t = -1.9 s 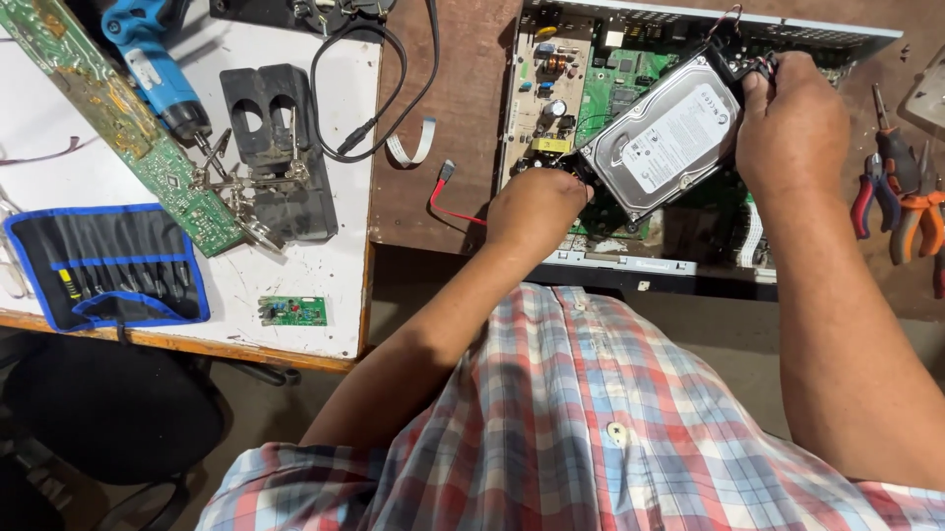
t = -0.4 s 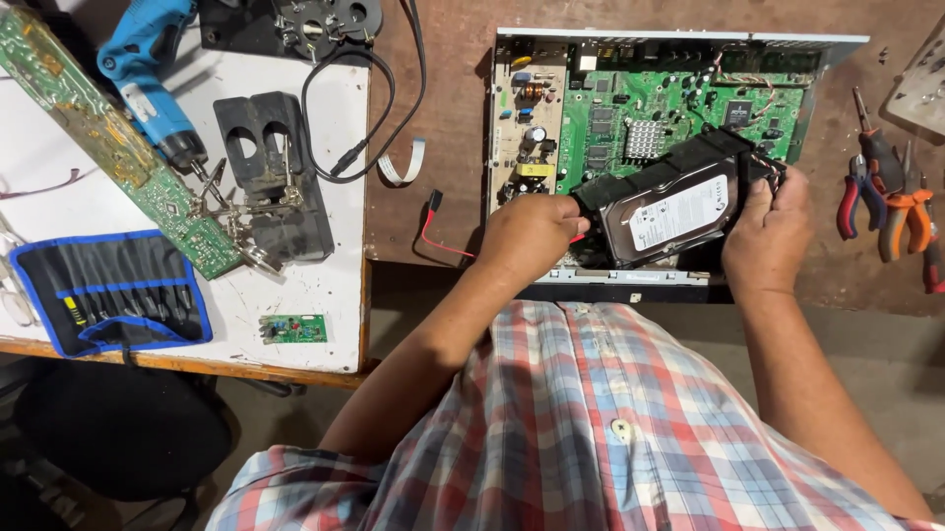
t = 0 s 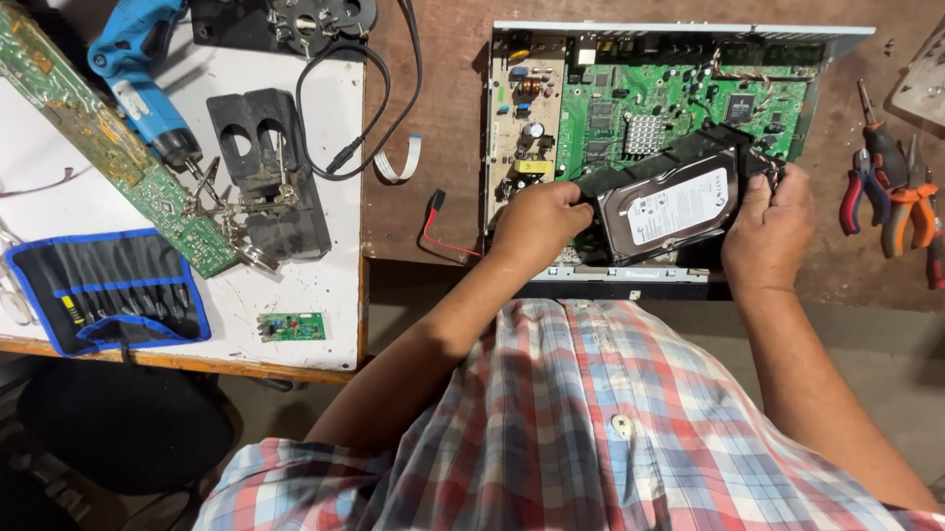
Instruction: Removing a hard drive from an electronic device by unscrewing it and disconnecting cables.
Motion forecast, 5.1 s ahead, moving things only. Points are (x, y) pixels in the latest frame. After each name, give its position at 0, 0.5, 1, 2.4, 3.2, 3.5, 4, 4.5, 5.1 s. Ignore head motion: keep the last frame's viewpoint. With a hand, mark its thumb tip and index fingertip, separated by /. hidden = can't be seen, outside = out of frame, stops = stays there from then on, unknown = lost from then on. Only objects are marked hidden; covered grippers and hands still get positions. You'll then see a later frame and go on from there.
hard drive in black caddy with fan: (672, 199) (672, 200) (672, 200) (668, 203) (691, 205) (596, 239) (525, 292) (482, 274) (487, 271)
red SATA data cable: (450, 246) (450, 245) (451, 245) (452, 240) (443, 227) stops
multicolored drive power cable: hidden hidden hidden hidden hidden (608, 214) (608, 214) (608, 214) (581, 211)
left hand: (585, 208)/(558, 220) (583, 214)/(561, 226) (584, 211)/(559, 226) (553, 220)/(554, 245) (572, 238)/(544, 196) (537, 235)/(516, 199) (466, 281)/(463, 244) (420, 250)/(401, 250) (444, 247)/(415, 221)
right hand: (763, 180)/(772, 175) (764, 181)/(769, 178) (765, 179)/(774, 177) (761, 181)/(773, 176) (721, 229)/(777, 181) (613, 333)/(637, 348) (608, 291)/(589, 280) (592, 302)/(561, 285) (561, 229)/(555, 236)

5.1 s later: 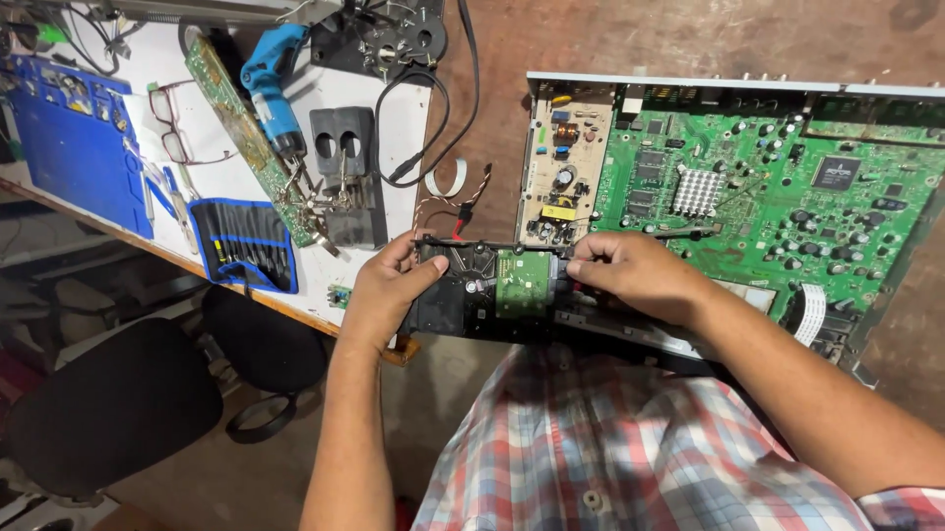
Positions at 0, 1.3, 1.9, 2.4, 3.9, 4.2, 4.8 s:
hard drive in black caddy with fan: (487, 291) (467, 293) (475, 312) (477, 305) (476, 310) (480, 319) (421, 340)
red SATA data cable: (459, 226) (459, 226) (459, 226) (459, 226) (459, 226) (459, 226) (543, 285)
multicolored drive power cable: (570, 257) (556, 257) (566, 269) (572, 266) (567, 266) (570, 272) (615, 269)
left hand: (446, 262)/(434, 232) (431, 295)/(432, 237) (447, 314)/(443, 263) (440, 306)/(438, 262) (441, 308)/(439, 265) (445, 322)/(435, 278) (374, 346)/(368, 309)
right hand: (573, 265)/(569, 271) (565, 272)/(570, 281) (572, 275)/(571, 282) (581, 279)/(573, 283) (567, 272)/(571, 269) (569, 274)/(574, 271) (641, 282)/(635, 255)

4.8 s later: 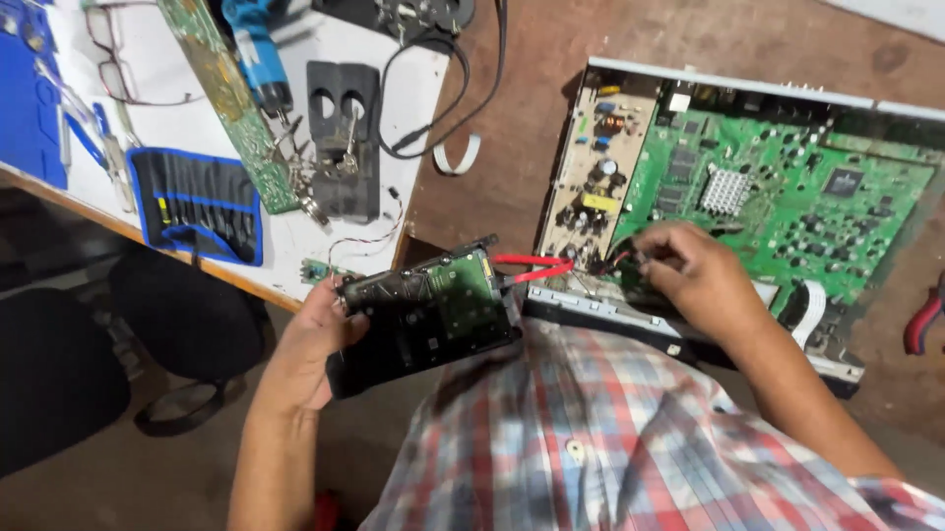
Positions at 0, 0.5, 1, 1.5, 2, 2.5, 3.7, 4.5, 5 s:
hard drive in black caddy with fan: (424, 317) (444, 338) (515, 342) (591, 398) (576, 518) (430, 481) outside outside outside
red SATA data cable: (558, 265) (634, 283) (757, 329) (932, 403) (749, 524) outside outside stops
multicolored drive power cable: (617, 257) (634, 247) (643, 227) stops
left hand: (375, 321)/(367, 281) (388, 336)/(405, 301) (449, 334)/(470, 268) (536, 396)/(538, 314) outside/(540, 452) (371, 504)/(376, 431) outside outside outside
right hand: (642, 270)/(638, 244) (661, 265)/(660, 241) (770, 326)/(749, 328) (852, 429)/(860, 432) outside outside outside outside outside

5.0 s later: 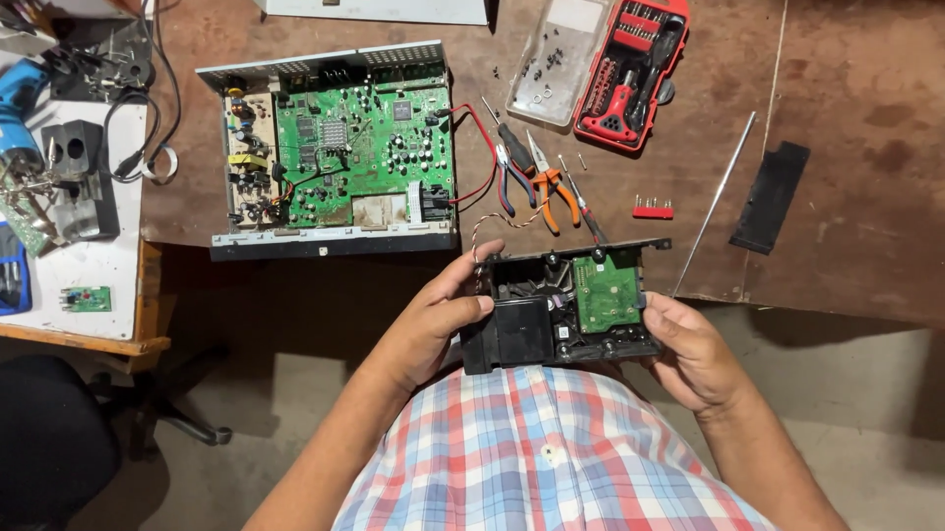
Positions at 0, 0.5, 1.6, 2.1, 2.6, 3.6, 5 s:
hard drive in black caddy with fan: (558, 307) (566, 306) (593, 262) (630, 253) (820, 278) (644, 306) (596, 275)
left hand: (495, 314)/(504, 244) (505, 303)/(513, 237) (506, 197)/(530, 170) (548, 180)/(557, 160) (429, 280)/(457, 265) (583, 304)/(600, 243) (563, 305)/(574, 218)
right hand: (645, 305)/(611, 294) (634, 317)/(604, 294) (705, 325)/(646, 251) (684, 289)/(643, 237) (836, 338)/(840, 281) (678, 366)/(657, 283) (593, 307)/(614, 265)

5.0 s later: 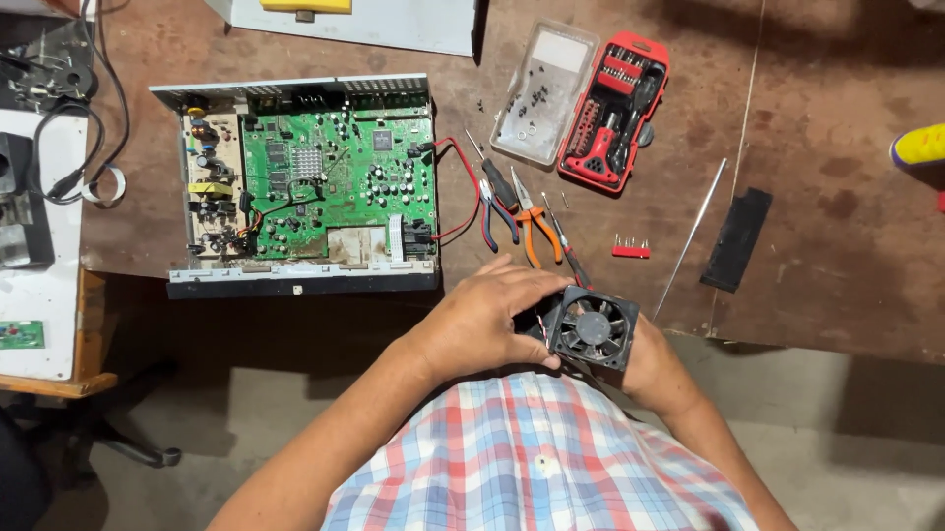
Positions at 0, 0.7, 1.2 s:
hard drive in black caddy with fan: (588, 330) (566, 305) (556, 294)
left hand: (560, 369)/(570, 280) (526, 335)/(538, 284) (525, 315)/(530, 286)
right hand: (581, 356)/(600, 313) (564, 346)/(577, 301) (561, 342)/(570, 291)

